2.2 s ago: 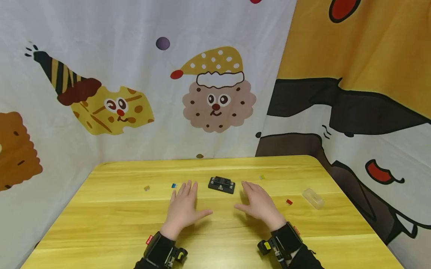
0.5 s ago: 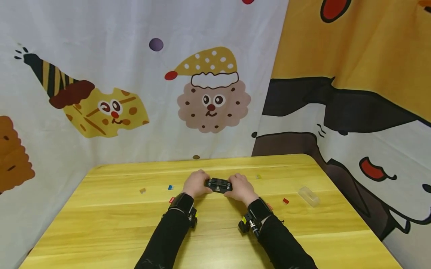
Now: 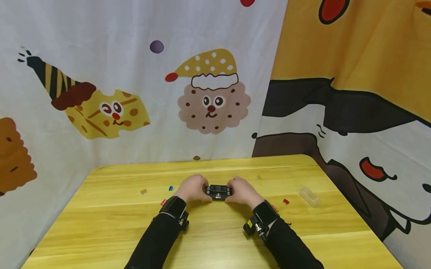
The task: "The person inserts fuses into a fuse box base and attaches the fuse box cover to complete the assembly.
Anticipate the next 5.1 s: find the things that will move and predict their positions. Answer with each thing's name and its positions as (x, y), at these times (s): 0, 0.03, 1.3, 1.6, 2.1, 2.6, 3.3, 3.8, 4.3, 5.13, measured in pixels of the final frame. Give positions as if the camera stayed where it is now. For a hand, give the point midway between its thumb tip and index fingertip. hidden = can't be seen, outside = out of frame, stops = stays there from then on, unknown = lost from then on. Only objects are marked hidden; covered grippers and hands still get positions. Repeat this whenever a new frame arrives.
black fuse box base: (218, 192) (218, 193) (218, 210) stops
left hand: (211, 197) (211, 197) (209, 216) stops
right hand: (228, 196) (228, 196) (229, 214) (229, 214) (229, 214) (237, 208) (260, 204) (277, 197) (289, 198) (289, 203)

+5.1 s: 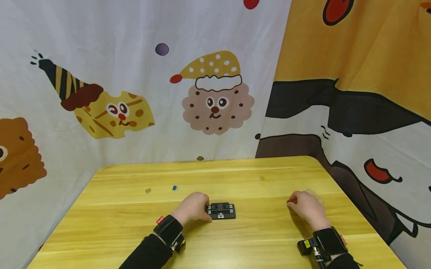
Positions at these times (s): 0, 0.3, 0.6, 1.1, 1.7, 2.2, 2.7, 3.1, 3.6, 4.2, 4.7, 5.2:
red blade fuse: (289, 202) (289, 201) (289, 202) (287, 202) (273, 198) (256, 197) (242, 199) (231, 200) (226, 201) stops
right hand: (293, 204) (292, 205) (293, 206) (292, 205) (278, 200) (260, 198) (246, 200) (235, 202) (229, 202) stops

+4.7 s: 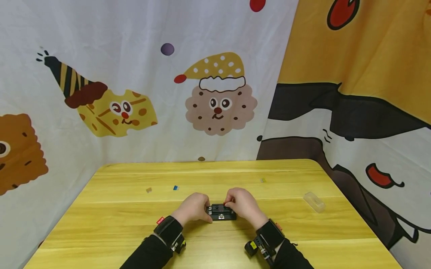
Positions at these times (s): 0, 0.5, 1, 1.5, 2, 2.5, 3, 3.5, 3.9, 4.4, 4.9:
right hand: (228, 205) (228, 206) (228, 207) (228, 206) (229, 207) (229, 207) (234, 204) (245, 198) (255, 192) (263, 183) (267, 178)

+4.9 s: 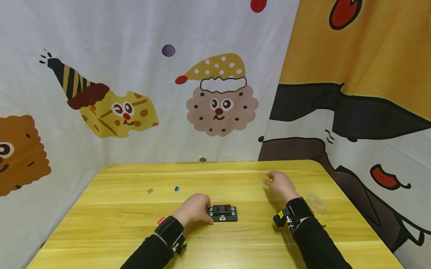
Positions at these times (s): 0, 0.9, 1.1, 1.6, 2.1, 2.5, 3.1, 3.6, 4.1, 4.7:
yellow blade fuse: (265, 181) (264, 181) (264, 181) (264, 182) (264, 180) (264, 182) (262, 183) (254, 186) (243, 191) (234, 200)
right hand: (268, 179) (268, 181) (268, 183) (268, 183) (268, 183) (269, 183) (268, 183) (259, 186) (248, 192) (238, 201)

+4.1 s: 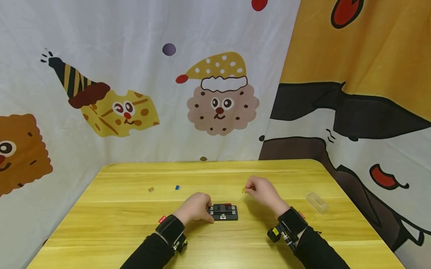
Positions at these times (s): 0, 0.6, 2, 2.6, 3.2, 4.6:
yellow blade fuse: (244, 190) (234, 199) (228, 208) stops
right hand: (249, 191) (238, 200) (231, 210) stops

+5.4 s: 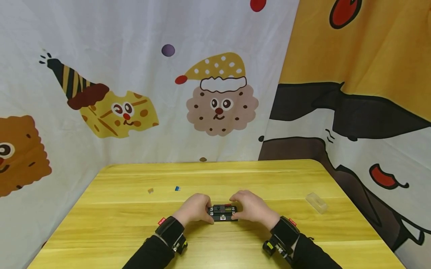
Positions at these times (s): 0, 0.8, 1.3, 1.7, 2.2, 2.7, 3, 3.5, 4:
left hand: (214, 219) (214, 219) (214, 219) (214, 218) (210, 217) (202, 205) (195, 200) (184, 189) (179, 185)

